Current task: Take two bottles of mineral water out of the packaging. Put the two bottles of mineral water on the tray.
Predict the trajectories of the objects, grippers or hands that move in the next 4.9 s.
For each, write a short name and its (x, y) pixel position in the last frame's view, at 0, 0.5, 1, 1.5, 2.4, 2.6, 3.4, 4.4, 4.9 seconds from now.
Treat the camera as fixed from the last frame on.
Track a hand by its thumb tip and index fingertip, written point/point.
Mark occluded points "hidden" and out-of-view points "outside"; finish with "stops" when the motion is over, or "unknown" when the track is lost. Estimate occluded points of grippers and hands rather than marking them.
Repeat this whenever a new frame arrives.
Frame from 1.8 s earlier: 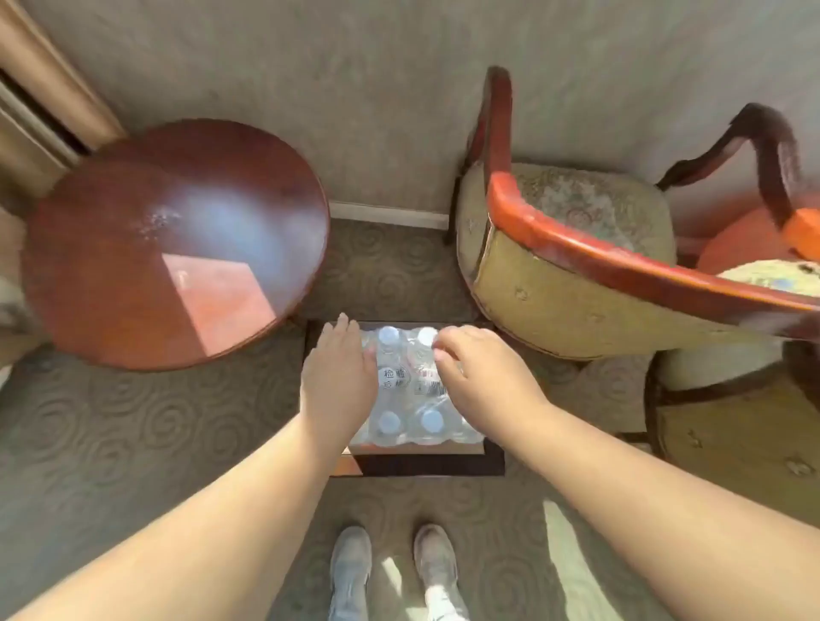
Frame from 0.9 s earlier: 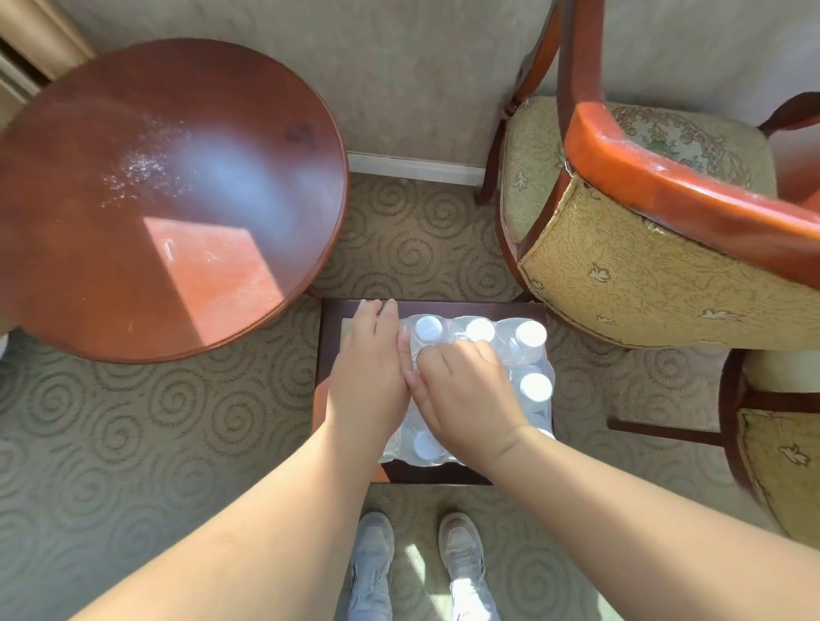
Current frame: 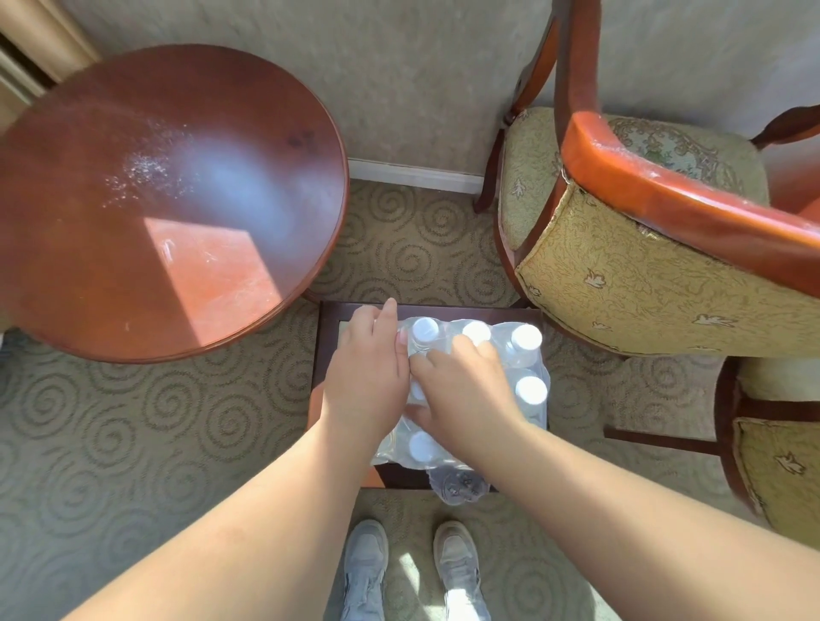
clear water bottle with white cap and red-white label: (422, 391) (452, 360) (481, 297) (465, 304) (419, 313) (401, 317) (439, 351) (454, 345) hidden
clear water bottle with white cap and red-white label: (478, 394) (478, 394) (478, 394) (478, 394) hidden hidden (552, 318) (563, 312) hidden
clear plastic wrap of the bottle pack: (448, 399) (446, 423) (451, 418) (451, 418) (451, 418) (451, 418) (451, 418) (451, 418) hidden
left hand: (396, 333)/(385, 301) (396, 342)/(390, 311) (406, 340)/(414, 312) (494, 373)/(472, 303) (455, 364)/(440, 316) (441, 368)/(437, 329) (474, 399)/(480, 359) (557, 440)/(519, 328) unknown
right hand: (399, 397)/(426, 382) (449, 326)/(474, 324) (505, 198)/(524, 218) (451, 200)/(472, 208) (448, 410)/(451, 376) (450, 398)/(456, 393) (576, 212)/(571, 246) (507, 359)/(512, 301) unknown

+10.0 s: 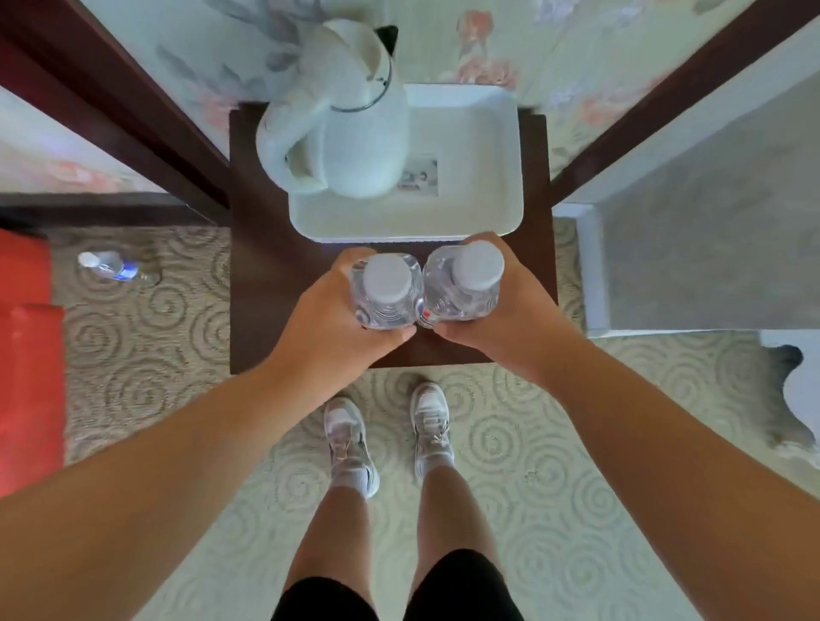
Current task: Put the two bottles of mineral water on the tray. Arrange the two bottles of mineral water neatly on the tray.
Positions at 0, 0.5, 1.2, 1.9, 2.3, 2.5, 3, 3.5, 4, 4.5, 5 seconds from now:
clear water bottle with white cap and red-white label: (387, 292) (399, 303) (399, 292) (420, 281) (425, 289) (426, 291) (414, 281) (500, 66) (490, 29) (493, 27) (485, 13)
clear water bottle with white cap and red-white label: (460, 283) (457, 296) (460, 286) (467, 277) (452, 289) (455, 288) (473, 285) (586, 40) (527, 21) (520, 20) (534, 10)
left hand: (421, 330)/(396, 268) (431, 328)/(405, 264) (420, 335)/(390, 240) (430, 291)/(415, 259) (415, 280)/(413, 267) (406, 289)/(412, 272) (406, 241)/(417, 227) (482, 27)/(485, 40) (474, 11)/(478, 13) (462, 15)/(470, 14) (494, 2)/outside
right hand: (439, 327)/(456, 262) (431, 320)/(446, 255) (436, 323)/(463, 237) (476, 288)/(476, 225) (478, 298)/(450, 258) (480, 298)/(453, 259) (507, 252)/(489, 220) (592, 34)/(575, 1) (550, 22)/(530, 5) (539, 32)/(521, 5) outside

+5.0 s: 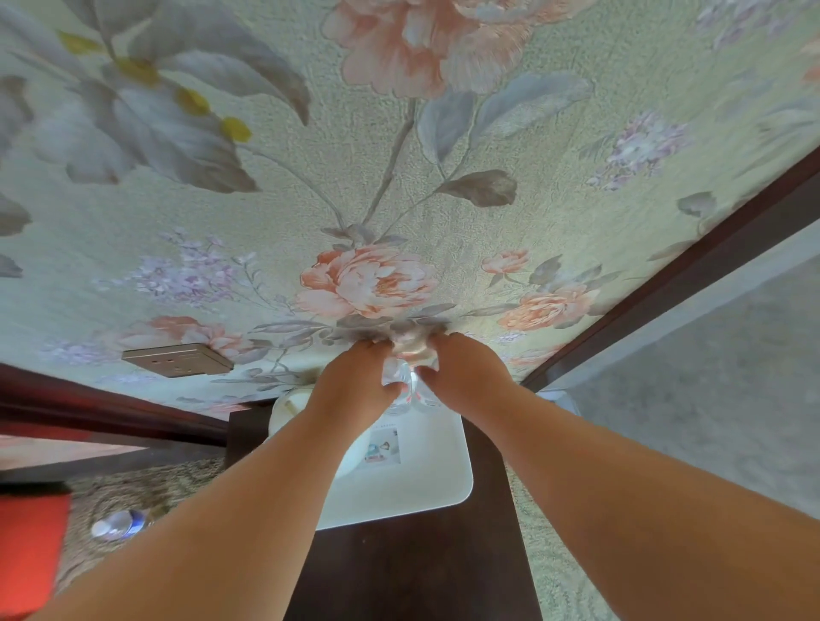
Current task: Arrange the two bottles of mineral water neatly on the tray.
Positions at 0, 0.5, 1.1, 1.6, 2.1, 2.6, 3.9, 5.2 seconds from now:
clear water bottle with white cap and red-white label: (396, 387) (390, 387) (402, 384) (408, 405) (405, 400) (400, 394) (389, 388) (401, 388)
clear water bottle with white cap and red-white label: (428, 384) (435, 384) (429, 384) (436, 378) (433, 382) (433, 386) (435, 460) (428, 383)
left hand: (402, 376)/(391, 343) (344, 363)/(331, 368) (387, 367)/(389, 352) (417, 379)/(386, 387) (412, 363)/(384, 376) (405, 354)/(383, 353) (388, 366)/(368, 353) (400, 363)/(372, 335)
right hand: (425, 361)/(432, 334) (476, 341)/(483, 360) (437, 364)/(446, 358) (448, 357)/(439, 342) (455, 368)/(427, 357) (436, 348)/(416, 344) (449, 512)/(472, 468) (433, 368)/(431, 353)

